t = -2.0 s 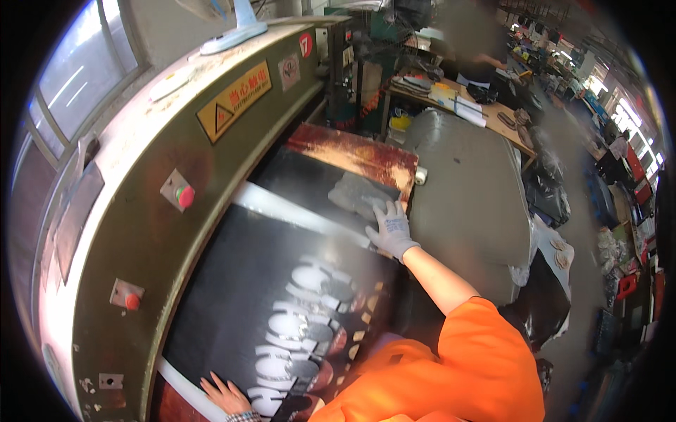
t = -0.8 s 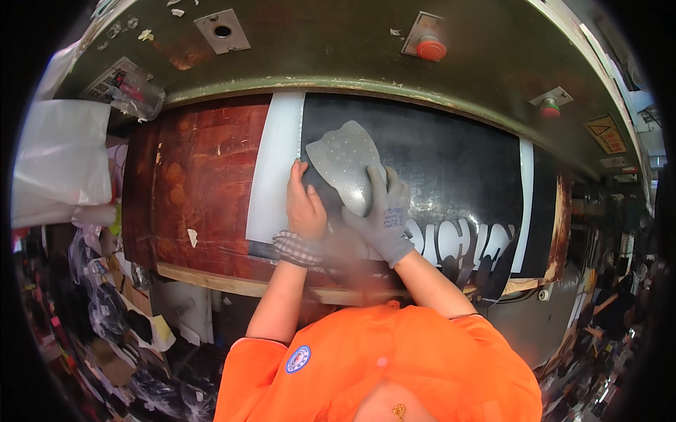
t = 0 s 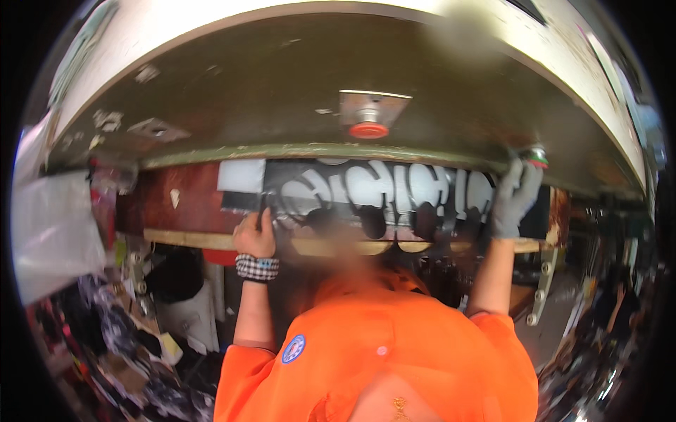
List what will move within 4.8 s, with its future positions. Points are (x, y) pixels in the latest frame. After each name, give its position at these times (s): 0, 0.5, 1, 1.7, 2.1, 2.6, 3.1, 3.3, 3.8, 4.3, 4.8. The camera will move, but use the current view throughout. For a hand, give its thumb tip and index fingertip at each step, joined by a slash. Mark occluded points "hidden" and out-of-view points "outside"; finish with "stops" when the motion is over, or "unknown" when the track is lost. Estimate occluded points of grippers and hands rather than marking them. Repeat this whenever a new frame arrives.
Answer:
grey metal cutting die: (333, 160) (333, 160) (305, 204) (368, 185) (369, 171) (371, 155) (355, 187) (373, 194) (413, 188) (412, 171) (412, 155)
large glossy black sheet: (375, 195) (393, 190) (382, 227) (371, 230) (383, 199) (383, 199) (382, 225) (374, 232) (374, 224) (381, 194) (384, 200)
red-brown wooden sliding tray with white pad: (343, 200) (343, 171) (355, 219) (347, 226) (364, 207) (365, 205) (364, 237) (362, 250) (363, 235) (379, 198) (373, 206)
left hand: (269, 208)/(263, 222) (279, 233)/(277, 239) (277, 282)/(272, 289) (273, 270)/(270, 278) (264, 208)/(260, 218) (254, 217)/(257, 226) (267, 271)/(260, 270) (270, 289)/(262, 286) (269, 272)/(260, 270) (258, 197)/(251, 201) (250, 205)/(253, 215)
right hand: (514, 170)/(513, 172) (515, 227)/(515, 230) (311, 253)/(323, 215) (410, 203)/(433, 176) (496, 156)/(504, 167) (501, 232)/(501, 234) (354, 243)/(382, 205) (389, 255)/(406, 212) (409, 232)/(442, 201) (512, 157)/(512, 166) (496, 221)/(496, 228)

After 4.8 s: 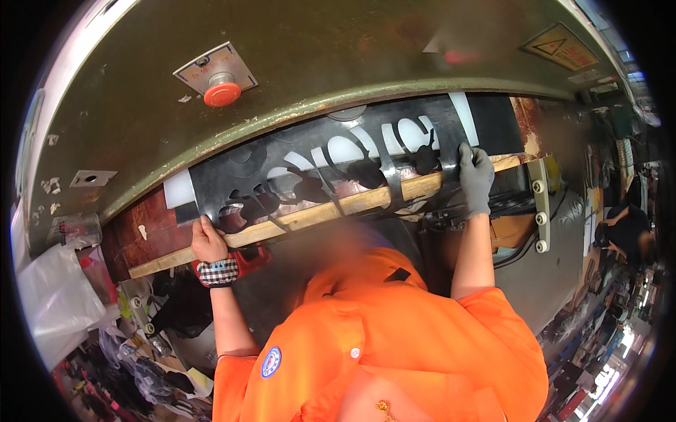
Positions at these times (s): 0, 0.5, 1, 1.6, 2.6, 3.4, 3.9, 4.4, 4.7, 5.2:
grey metal cutting die: (346, 113) (353, 143) (427, 153) (409, 123) (409, 123) (504, 202) (514, 233) (514, 244) stops
large glossy black sheet: (327, 167) (329, 195) (335, 192) (328, 172) (329, 188) (363, 215) (363, 215) (368, 232) (350, 232) (360, 239)
red-brown wooden sliding tray with white pad: (317, 177) (317, 207) (328, 202) (321, 179) (319, 188) stops
bunch of black U-shaped cutouts: hidden hidden hidden hidden hidden (430, 221) (419, 235) (314, 183) (384, 264) (196, 198)
left hand: (202, 218)/(211, 226) (239, 275)/(232, 274) (250, 294)/(239, 289) (211, 217)/(207, 219) (221, 269)/(223, 268) (439, 267)/(453, 247) (432, 284)/(445, 263) (298, 213)/(309, 189) (402, 304)/(408, 286) (126, 215)/(140, 192)
right hand: (462, 150)/(467, 158) (353, 199)/(374, 154) (419, 203)/(451, 165) (420, 62)/(444, 67) (477, 198)/(484, 193) (497, 235)/(518, 218) (489, 259)/(501, 252) (421, 304)/(427, 302) (435, 272)/(422, 293) (400, 321)/(409, 314)

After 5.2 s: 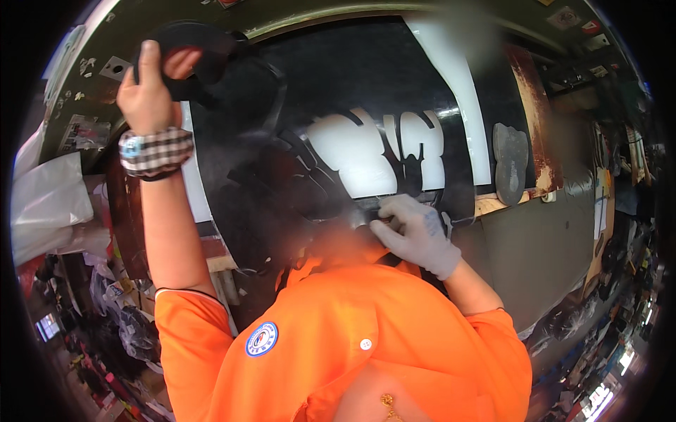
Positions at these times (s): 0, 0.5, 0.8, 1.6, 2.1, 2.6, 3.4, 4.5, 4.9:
grey metal cutting die: (510, 162) (510, 162) (510, 162) (510, 162) (510, 162) (510, 162) (514, 150) (275, 103) (231, 105)
large glossy black sheet: (333, 121) (308, 131) (308, 131) (304, 137) (286, 139) (283, 133) (305, 128) (300, 123) (286, 107)
bunch of black U-shaped cutouts: (195, 63) (300, 185) (308, 185) (178, 166) (252, 202) (109, 188) (165, 190) stops
left hand: (146, 45)/(158, 45) (316, 206)/(320, 187) (303, 181)/(309, 175) (198, 189)/(199, 178) (241, 198)/(239, 191) (82, 198)/(82, 192) (252, 156)/(241, 135) (245, 170)/(223, 152) (234, 154)/(214, 134)
right hand: (377, 223)/(388, 219) (357, 167)/(352, 207) (335, 202)/(344, 198) (295, 225)/(320, 225) (277, 235)/(289, 224) (283, 233)/(288, 219) (505, 167)/(521, 160) (298, 145)/(311, 95) (252, 127)/(254, 92)

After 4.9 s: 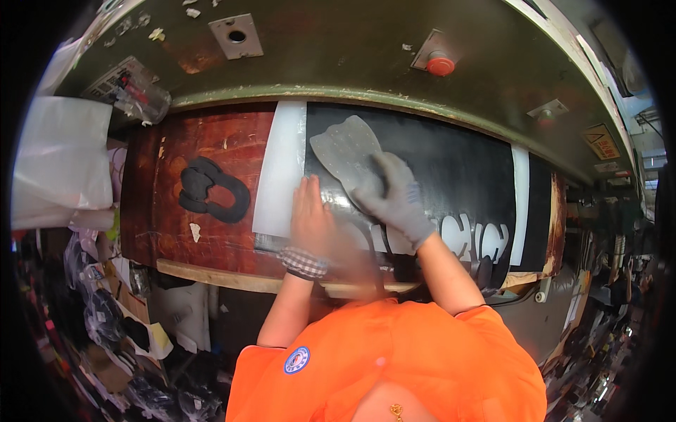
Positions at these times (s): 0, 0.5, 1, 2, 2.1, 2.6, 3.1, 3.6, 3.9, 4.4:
grey metal cutting die: (351, 158) (376, 112) (376, 112) (391, 171) (401, 168) (417, 139) hidden hidden hidden hidden
large glossy black sheet: (407, 190) (412, 154) (413, 151) (407, 198) (407, 199) (410, 180) (420, 146) (412, 150) stops
red-brown wooden sliding tray with white pad: (364, 192) (369, 172) (343, 147) (385, 204) (385, 204) (397, 179) (413, 147) (413, 146) (415, 146) (408, 159)
left hand: (324, 205)/(313, 176) (301, 173)/(291, 174) (315, 159)/(307, 167) (305, 264)/(290, 259) (305, 263)/(290, 259) (302, 209)/(287, 209) (302, 122)/(291, 124) (294, 140)/(291, 151) (291, 150)/(290, 163) (290, 153)/(290, 166)
right hand: (362, 191)/(377, 156) (534, 119)/(528, 119) (523, 182)/(526, 185) (404, 204)/(409, 167) (408, 206)/(421, 165) (490, 132)/(502, 125) (517, 134)/(527, 136) (515, 113)/(526, 125) (508, 125)/(519, 134) (506, 189)/(505, 195)

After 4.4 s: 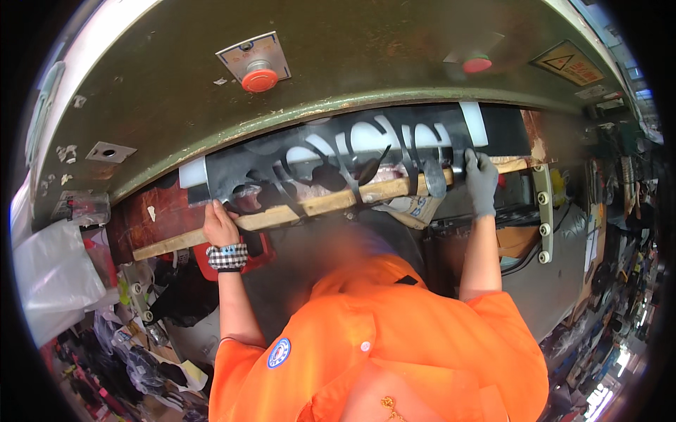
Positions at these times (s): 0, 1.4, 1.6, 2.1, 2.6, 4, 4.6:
grey metal cutting die: hidden (371, 141) (372, 124) stops
large glossy black sheet: (336, 156) (340, 193) (332, 175) (337, 153) (344, 174) (341, 177) (337, 150)
red-brown wooden sliding tray with white pad: (322, 169) (329, 200) (321, 184) (325, 169) (331, 182) (331, 187) (325, 166)
left hand: (216, 202)/(223, 211) (243, 255)/(236, 258) (233, 224)/(225, 229) (216, 193)/(216, 201) (222, 234)/(229, 245) (227, 210)/(220, 212) (213, 180)/(214, 186)
right hand: (467, 154)/(469, 160) (372, 174)/(394, 131) (428, 83)/(450, 77) (470, 123)/(482, 122) (475, 169)/(484, 168) (438, 78)/(458, 78) (466, 135)/(471, 142)

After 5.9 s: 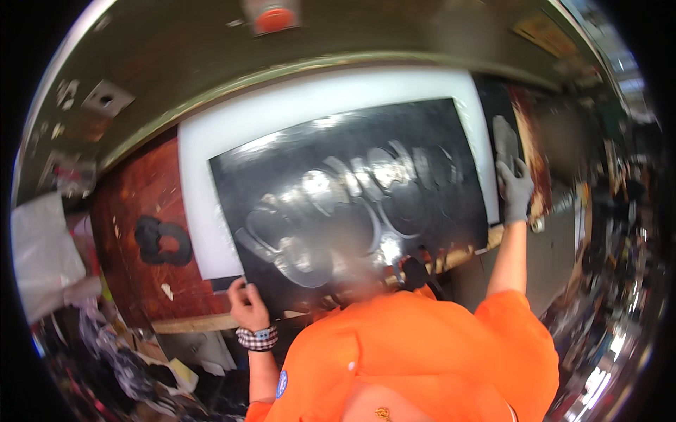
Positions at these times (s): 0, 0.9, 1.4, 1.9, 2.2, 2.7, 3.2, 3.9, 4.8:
grey metal cutting die: (507, 148) (513, 182) stops
large glossy black sheet: (349, 195) (425, 191) (389, 198) (386, 212) (379, 213) (373, 221) (374, 218) (363, 221) (360, 207)
bunch of black U-shaped cutouts: hidden (445, 138) (421, 186) (303, 73) (206, 82) (105, 76) (343, 210) (242, 234) (237, 277)
left hand: (247, 284)/(240, 280) (432, 129)/(424, 142) (417, 225)/(432, 198) (247, 43)/(261, 51) (147, 25)/(151, 51) (80, 72)/(96, 77) (356, 246)/(357, 228) (291, 260)/(294, 246) (227, 292)/(190, 265)
right hand: (502, 163)/(513, 159) (453, 237)/(459, 226) (439, 231)/(432, 245) (443, 238)/(447, 240) (397, 260)/(402, 264) (403, 234)/(396, 249) (402, 236)/(394, 247) (344, 280)/(354, 277) (330, 267)/(336, 270)

